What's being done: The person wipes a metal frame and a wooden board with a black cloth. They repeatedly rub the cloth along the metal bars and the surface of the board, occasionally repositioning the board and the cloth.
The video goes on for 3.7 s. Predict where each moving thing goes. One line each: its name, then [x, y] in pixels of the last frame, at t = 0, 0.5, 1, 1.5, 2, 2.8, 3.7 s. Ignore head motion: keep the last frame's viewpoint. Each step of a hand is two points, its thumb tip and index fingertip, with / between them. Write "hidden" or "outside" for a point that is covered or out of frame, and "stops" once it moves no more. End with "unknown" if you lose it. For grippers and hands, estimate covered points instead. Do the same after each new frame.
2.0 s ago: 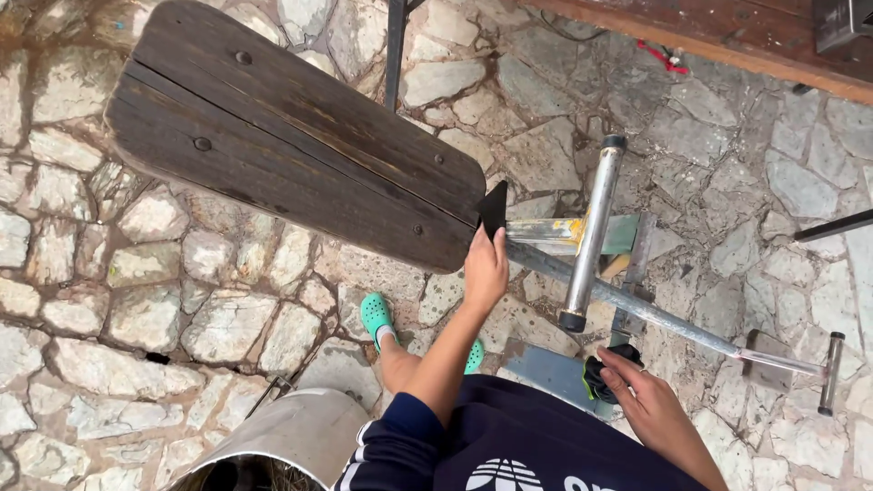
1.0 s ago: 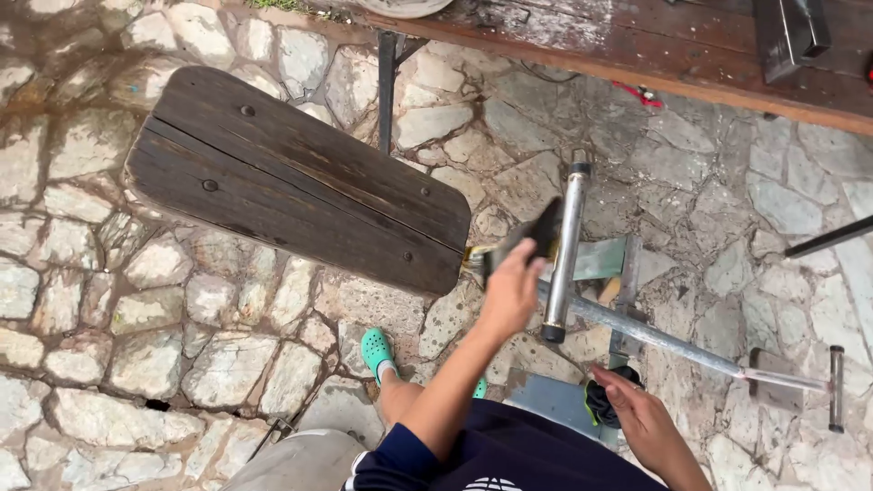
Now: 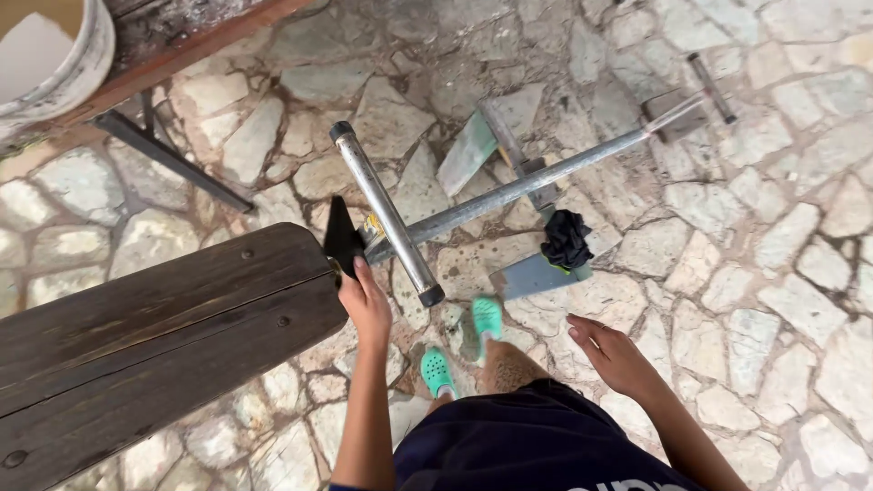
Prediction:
black cloth with green trim: [566, 239] [566, 239] [580, 221] [382, 223] [382, 359] [362, 263] [384, 276]
black rectangular sanding pad: [341, 236] [376, 394] [389, 452] [376, 438] [296, 446] [260, 397] [362, 353]
metal seesaw frame with wooden board seats: [536, 180] [536, 180] [536, 180] [485, 178] [449, 217] [459, 234] [439, 219]
left hand: [353, 254]/[360, 244] [399, 428]/[377, 420] [413, 457]/[428, 472] [394, 460]/[398, 470] [298, 457]/[319, 463] [260, 396]/[303, 402] [355, 360]/[366, 379]
right hand: [573, 329]/[562, 318] [579, 256]/[606, 248] [581, 229]/[597, 212] [432, 226]/[383, 218] [416, 357]/[409, 324] [362, 276]/[348, 265] [443, 291]/[392, 271]

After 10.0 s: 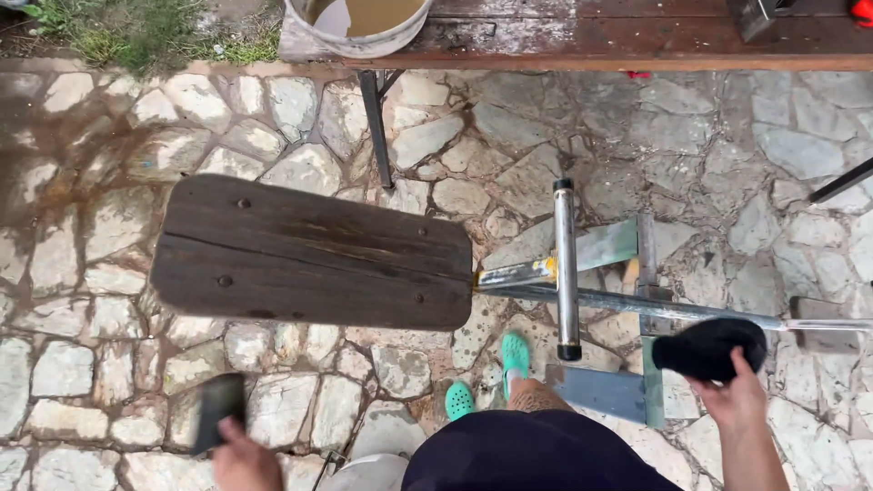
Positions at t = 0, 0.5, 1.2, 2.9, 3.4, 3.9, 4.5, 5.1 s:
black cloth with green trim: [709, 348] [680, 157] outside hidden hidden [511, 150] [388, 260] [270, 275]
black rectangular sanding pad: [218, 412] [233, 232] [539, 169] hidden hidden hidden [574, 10] [574, 10]
metal seesaw frame with wooden board seats: [655, 308] [655, 308] [655, 308] [655, 308] [655, 308] [655, 308] [655, 308] [432, 281]
left hand: [226, 419]/[253, 450] [279, 265]/[275, 286] [567, 117]/[563, 108] [405, 415]/[367, 403] [387, 424]/[345, 421] [387, 344]/[321, 340] [301, 337]/[248, 278] [143, 230]/[201, 223]
right hand: [735, 344]/[724, 353] [707, 135]/[694, 153] [629, 106]/[600, 95] unknown

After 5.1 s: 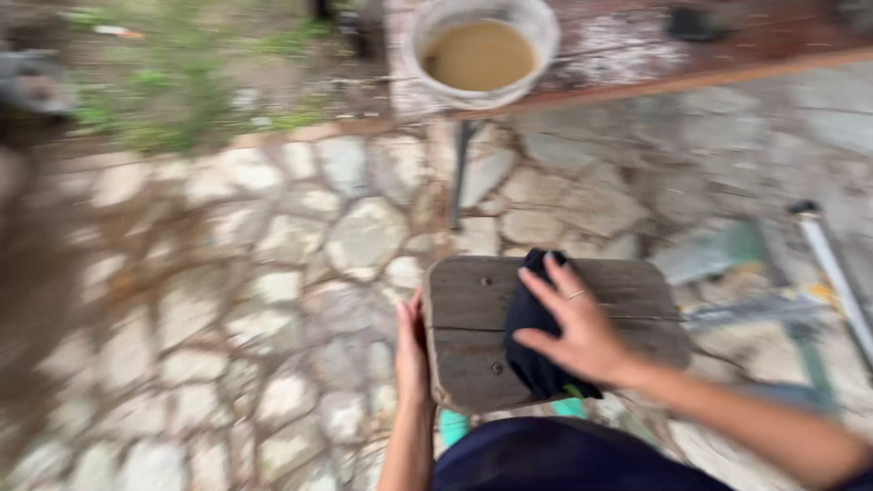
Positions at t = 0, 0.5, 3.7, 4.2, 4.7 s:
black cloth with green trim: [543, 327] [517, 291] [625, 342] [607, 353] [620, 345]
left hand: [400, 300]/[424, 283] [394, 304]/[408, 299] unknown
right hand: [519, 337]/[523, 275] [485, 302]/[498, 302] [597, 337]/[612, 333] [589, 349]/[597, 342] [614, 325]/[619, 323]

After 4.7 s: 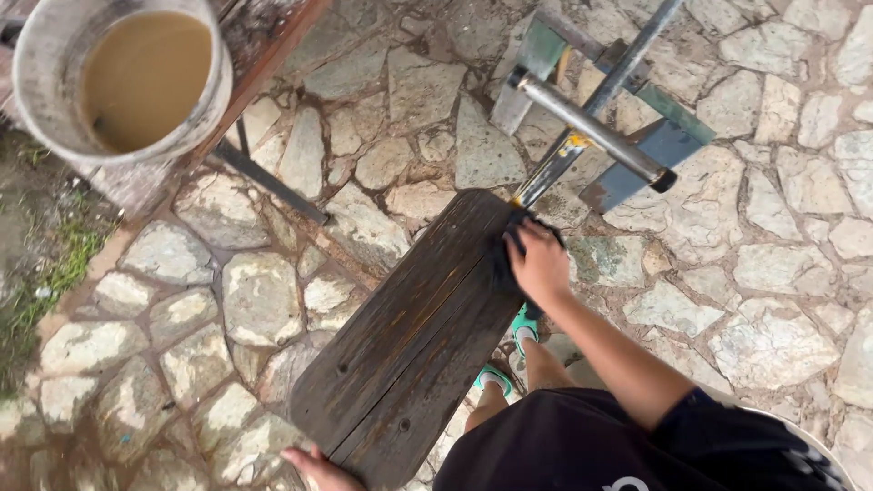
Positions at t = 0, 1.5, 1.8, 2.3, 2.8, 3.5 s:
black cloth with green trim: [525, 256] [354, 329] [356, 431] [376, 399] [511, 266] [448, 221]
metal seesaw frame with wooden board seats: [621, 71] [563, 136] [545, 156] [552, 144] [571, 106] [580, 91]
left hand: [284, 452]/[293, 448] [295, 422]/[318, 386] [307, 409]/[318, 381] [320, 390]/[320, 370] [312, 396]/[315, 378] [294, 403]/[316, 383]
right hand: [508, 237]/[511, 229] [355, 322]/[341, 304] [356, 458]/[328, 444] [367, 402]/[342, 394] [502, 255]/[494, 240] [420, 224]/[431, 216]

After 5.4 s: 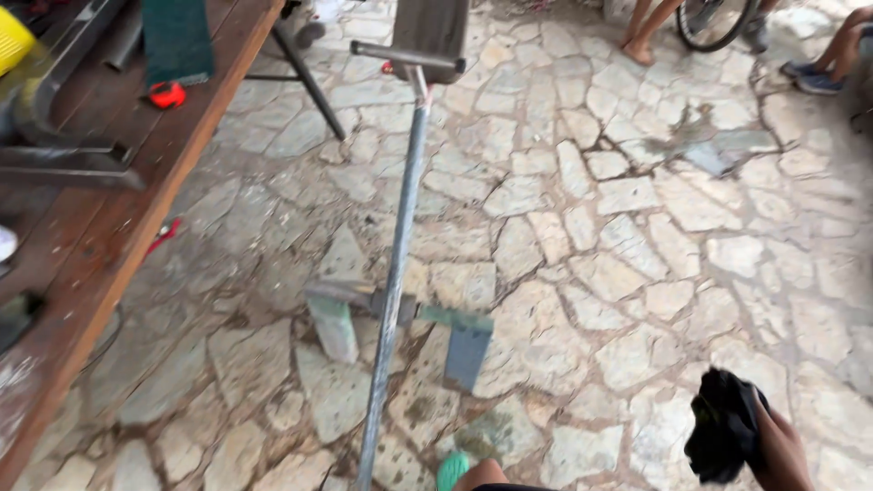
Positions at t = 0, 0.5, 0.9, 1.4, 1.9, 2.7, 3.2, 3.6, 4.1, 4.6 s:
black cloth with green trim: [723, 426] [680, 282] [654, 196] [629, 113] outside outside outside [416, 3] [452, 78] [436, 72]
metal seesaw frame with wooden board seats: [391, 306] [389, 304] [386, 305] [386, 305] [402, 245] [399, 265] [385, 288] stops

